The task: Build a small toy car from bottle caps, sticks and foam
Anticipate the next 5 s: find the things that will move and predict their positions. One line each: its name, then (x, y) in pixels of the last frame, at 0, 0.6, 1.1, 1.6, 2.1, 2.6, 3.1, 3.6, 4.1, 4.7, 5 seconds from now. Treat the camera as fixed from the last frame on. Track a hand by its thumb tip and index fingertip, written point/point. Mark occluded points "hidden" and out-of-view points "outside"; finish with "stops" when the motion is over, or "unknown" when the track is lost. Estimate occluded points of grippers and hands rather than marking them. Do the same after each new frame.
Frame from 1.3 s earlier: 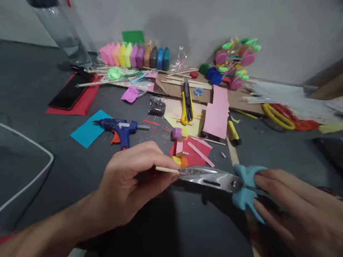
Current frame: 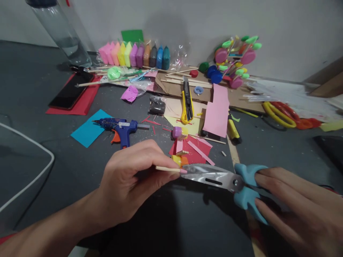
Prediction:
short wooden stick with pink tip: (170, 170) (171, 172) (171, 171) (171, 173) (170, 171) (173, 172) (177, 176) (173, 176) (178, 177) (184, 184) (186, 187)
light blue scissors: hidden (238, 183) (238, 183) (239, 183) (241, 174) (285, 145) (270, 151) stops
left hand: (175, 170)/(178, 173) (177, 170)/(182, 178) (177, 172)/(180, 176) (178, 172)/(181, 180) (176, 173)/(181, 176) (179, 176)/(184, 179) (181, 175)/(188, 188) (186, 177)/(185, 190) (181, 174)/(181, 180) (195, 183)/(186, 195) (192, 179)/(190, 192)

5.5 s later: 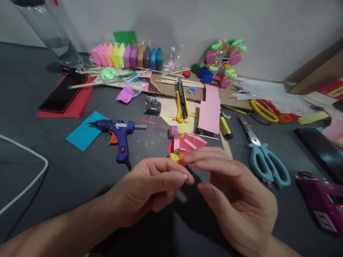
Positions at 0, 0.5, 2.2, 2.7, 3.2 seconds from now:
left hand: (189, 171)/(189, 182) (190, 168)/(179, 190) (180, 171)/(186, 174) unknown
right hand: (195, 181)/(195, 167) (184, 175)/(181, 171) (189, 171)/(183, 171) (131, 146)/(140, 151) unknown

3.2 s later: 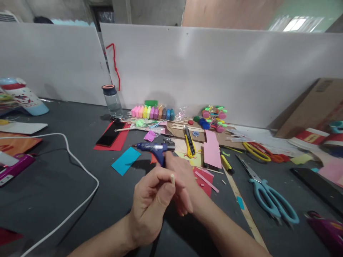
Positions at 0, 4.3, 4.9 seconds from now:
short wooden stick with pink tip: (173, 179) (176, 164) (190, 176)
left hand: (172, 179)/(182, 186) (175, 165)/(177, 171) (190, 176)/(190, 183)

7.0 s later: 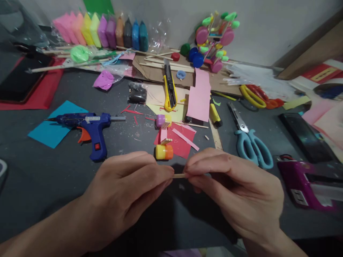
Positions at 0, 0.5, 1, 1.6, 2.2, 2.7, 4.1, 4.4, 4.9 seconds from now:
left hand: (166, 176)/(175, 180) (166, 174)/(174, 180) (166, 173)/(172, 178) (167, 175)/(174, 181) (167, 172)/(175, 178) (172, 174)/(178, 185) (175, 179)/(176, 188) (173, 179)/(173, 189) (169, 174)/(171, 183)
right hand: (186, 172)/(188, 176) (188, 172)/(187, 174) (189, 173)/(185, 176) (189, 172)/(184, 177) (187, 174)/(184, 179) (191, 178)/(195, 186) (189, 185)/(193, 182) (185, 182)/(185, 183) (189, 171)/(191, 179)

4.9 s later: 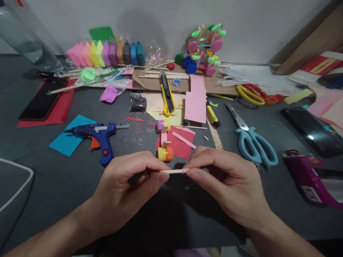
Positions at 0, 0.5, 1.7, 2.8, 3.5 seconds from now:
short wooden stick with pink tip: (174, 171) (176, 172) (174, 168) (154, 144) (145, 132)
yellow utility knife: (167, 95) (167, 95) (167, 95) (167, 95) (163, 87)
left hand: (167, 172)/(169, 180) (165, 171)/(164, 185) (175, 168)/(172, 186) (157, 144)/(155, 165) (145, 137)/(145, 157)
right hand: (183, 168)/(185, 175) (181, 171)/(182, 173) (179, 166)/(176, 166) (208, 113)/(212, 110) (161, 98)/(166, 92)

